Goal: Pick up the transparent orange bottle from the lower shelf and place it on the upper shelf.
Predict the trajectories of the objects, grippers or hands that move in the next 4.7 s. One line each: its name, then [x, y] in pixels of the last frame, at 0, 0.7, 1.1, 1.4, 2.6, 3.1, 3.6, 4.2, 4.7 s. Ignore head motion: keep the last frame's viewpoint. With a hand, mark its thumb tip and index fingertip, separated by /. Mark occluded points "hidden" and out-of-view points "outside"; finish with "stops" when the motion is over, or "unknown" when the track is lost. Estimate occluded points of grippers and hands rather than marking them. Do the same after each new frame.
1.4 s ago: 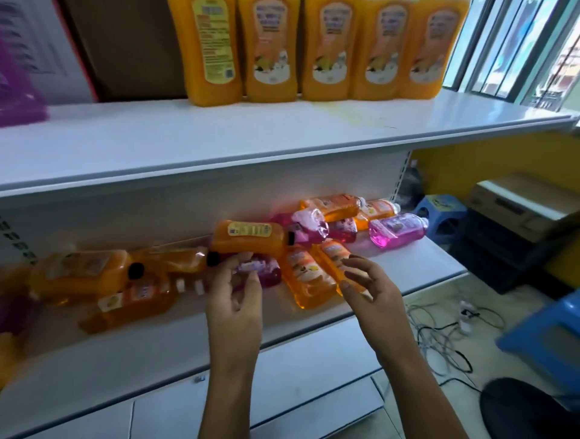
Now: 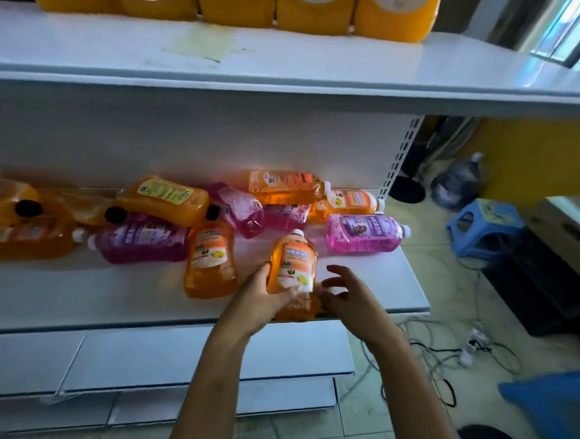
transparent orange bottle with white cap: [294, 274] [192, 247] outside outside hidden outside outside outside outside
left hand: [302, 282]/[287, 260] [162, 286]/[137, 232] outside outside unknown
right hand: [315, 289]/[325, 267] [172, 260]/[199, 180] outside outside unknown

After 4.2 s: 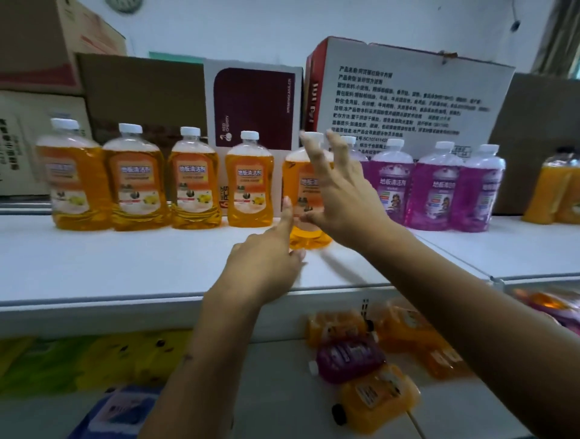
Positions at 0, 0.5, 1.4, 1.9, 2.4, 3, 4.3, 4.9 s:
transparent orange bottle with white cap: [306, 193] [296, 187] [304, 192] stops
left hand: [303, 245]/[289, 190] [315, 252]/[293, 219] [296, 224]/[285, 203] [465, 379]/[476, 357] [550, 431]/[566, 417] outside outside/[571, 350] outside
right hand: [298, 217]/[302, 137] [293, 208]/[293, 146] [288, 194]/[300, 139] [522, 391]/[531, 348] outside outside outside outside/[576, 346]

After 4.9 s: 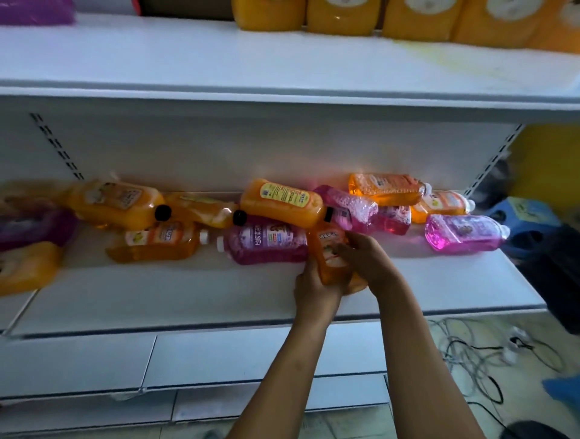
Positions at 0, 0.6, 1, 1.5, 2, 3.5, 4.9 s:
transparent orange bottle with white cap: [333, 256] [366, 262] [399, 267] [244, 257] outside hidden hidden
left hand: [350, 262]/[330, 246] [366, 281]/[355, 238] [394, 292]/[385, 238] [255, 291]/[217, 226] outside unknown
right hand: [336, 245]/[332, 238] [367, 260]/[396, 211] [397, 234]/[429, 202] [246, 221]/[255, 185] outside unknown

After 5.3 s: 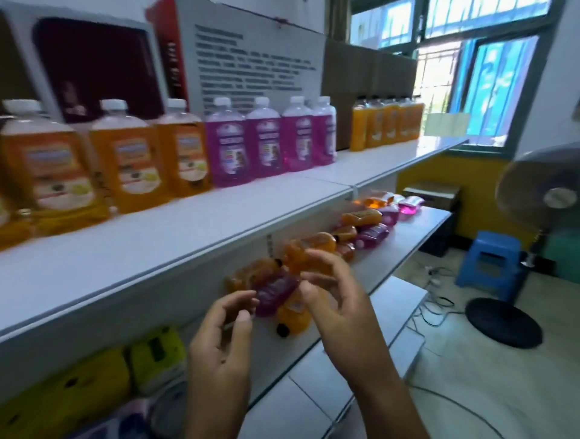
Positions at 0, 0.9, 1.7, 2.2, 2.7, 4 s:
transparent orange bottle with white cap: [376, 200] [376, 200] [376, 200] [376, 200] [378, 201] [407, 212]
left hand: [242, 310]/[259, 292] [435, 248]/[435, 239] [435, 200]/[434, 196] [398, 197]/[389, 193] [384, 207]/[372, 195] [428, 203]/[405, 216]
right hand: [300, 282]/[300, 251] [474, 251]/[479, 233] [462, 200]/[462, 192] [411, 198]/[408, 194] [396, 200]/[391, 194] [422, 202]/[408, 180]

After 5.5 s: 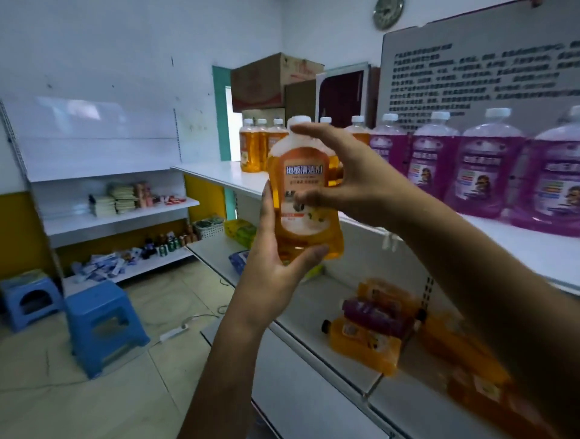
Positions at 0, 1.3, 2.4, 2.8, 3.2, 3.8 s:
transparent orange bottle with white cap: [304, 192] [278, 155] hidden hidden hidden hidden
left hand: [327, 241]/[273, 179] [260, 172]/[261, 173] [264, 208]/[273, 202] [345, 294]/[359, 295] outside unknown
right hand: [299, 191]/[294, 126] [267, 154]/[262, 125] [293, 219]/[301, 201] [389, 316]/[399, 296] outside unknown

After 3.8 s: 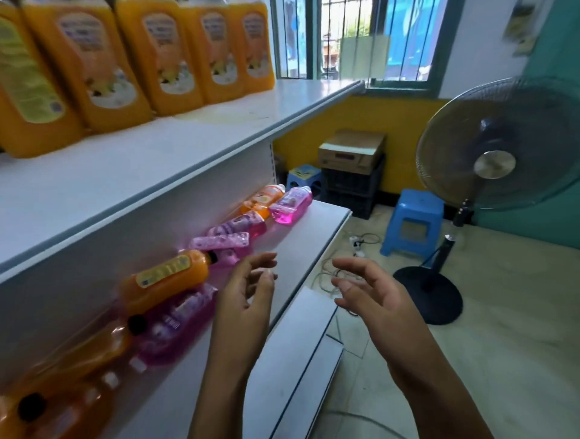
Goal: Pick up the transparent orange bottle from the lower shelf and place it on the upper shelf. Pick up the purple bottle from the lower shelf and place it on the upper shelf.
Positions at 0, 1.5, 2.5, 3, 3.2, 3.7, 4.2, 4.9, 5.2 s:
purple bottle with white cap: hidden [293, 202] [199, 354] hidden hidden hidden outside outside outside
left hand: [267, 272]/[277, 257] [301, 217]/[278, 201] [216, 401]/[126, 381] unknown
right hand: [344, 283]/[333, 260] [295, 195]/[301, 187] [193, 342]/[194, 276] unknown

